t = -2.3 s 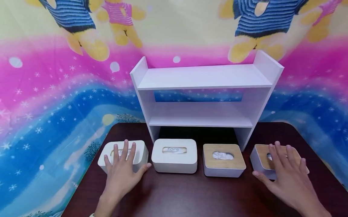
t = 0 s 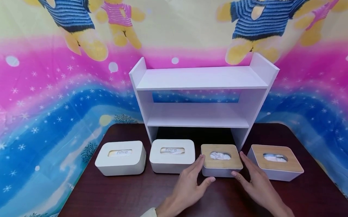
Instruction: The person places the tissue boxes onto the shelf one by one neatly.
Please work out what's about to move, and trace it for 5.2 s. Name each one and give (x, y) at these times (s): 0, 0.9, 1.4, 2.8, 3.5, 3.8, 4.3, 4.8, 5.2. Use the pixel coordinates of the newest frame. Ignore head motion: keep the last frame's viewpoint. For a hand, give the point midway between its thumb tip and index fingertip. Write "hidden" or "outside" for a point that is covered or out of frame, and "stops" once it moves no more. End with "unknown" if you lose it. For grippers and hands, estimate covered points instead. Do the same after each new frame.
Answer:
white tissue box with wooden lid: (221, 160) (221, 160) (222, 160) (229, 120) (227, 112) (226, 110) stops
left hand: (211, 166) (207, 165) (209, 163) (213, 121) (213, 111) (213, 108) (213, 107) (205, 112) (186, 123)
right hand: (238, 162) (238, 162) (240, 161) (252, 120) (249, 109) (248, 107) (248, 105) (250, 111) (245, 125)

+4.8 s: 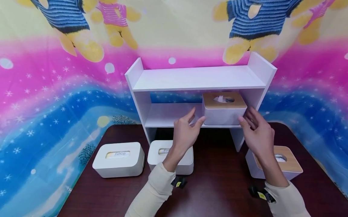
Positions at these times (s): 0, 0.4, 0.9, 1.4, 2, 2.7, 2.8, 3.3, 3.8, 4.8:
cream tissue box: (170, 157) (170, 157) (170, 157) (170, 157) (170, 157) (171, 157) (171, 157) (173, 156) (177, 150) (180, 137)
left hand: (202, 112) (184, 124) (163, 137) (158, 148) (155, 156) (154, 160) (155, 160) (158, 158) (159, 152) (157, 138)
right hand: (248, 111) (243, 125) (227, 135) (210, 143) (194, 154) (192, 158) (192, 158) (195, 157) (200, 150) (205, 136)

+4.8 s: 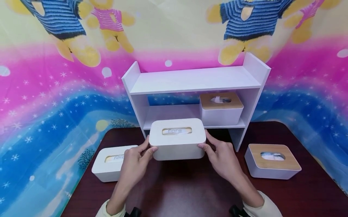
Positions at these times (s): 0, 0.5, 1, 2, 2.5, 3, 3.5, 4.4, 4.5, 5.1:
cream tissue box: (177, 139) (174, 132) (173, 123) (170, 111) stops
left hand: (155, 140) (151, 134) (150, 125) (150, 111) (150, 110) (149, 115) (141, 127) (109, 149) (106, 151) (98, 162)
right hand: (203, 137) (201, 130) (198, 120) (192, 107) (192, 106) (192, 114) (186, 127) (160, 148) (158, 151) (140, 162)

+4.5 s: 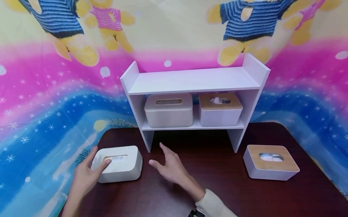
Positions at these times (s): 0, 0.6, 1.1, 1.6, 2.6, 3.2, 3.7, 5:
cream tissue box: (116, 164) (116, 163) (117, 164) (129, 165) (160, 159) (167, 156) (169, 152) (164, 129)
left hand: (104, 152) (96, 163) (105, 166) (114, 168) (139, 162) (145, 158) (146, 153) (138, 128)
right hand: (156, 151) (138, 163) (136, 165) (148, 164) (182, 159) (191, 157) (193, 151) (192, 123)

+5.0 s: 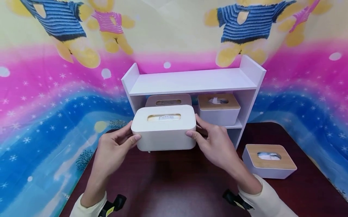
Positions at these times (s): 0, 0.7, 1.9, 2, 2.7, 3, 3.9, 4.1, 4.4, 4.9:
cream tissue box: (164, 128) (161, 105) (159, 74) (160, 73) stops
left hand: (139, 128) (132, 102) (130, 68) (131, 67) (137, 64) (137, 65) (137, 74) (142, 84) (154, 103) (170, 126)
right hand: (191, 122) (192, 95) (187, 63) (187, 62) (186, 60) (187, 59) (197, 74) (198, 85) (199, 105) (210, 128)

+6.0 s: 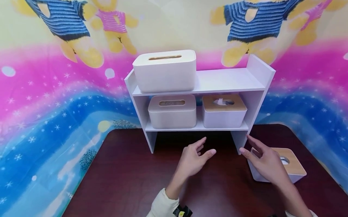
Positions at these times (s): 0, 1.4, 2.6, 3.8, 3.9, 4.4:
white tissue box with wooden lid: (277, 165) (277, 165) (260, 164) (225, 159) (223, 159) (219, 157)
left hand: (213, 143) (254, 159) (247, 164) (209, 158) (206, 159) (200, 156)
right hand: (246, 143) (301, 163) (278, 167) (241, 159) (239, 160) (235, 157)

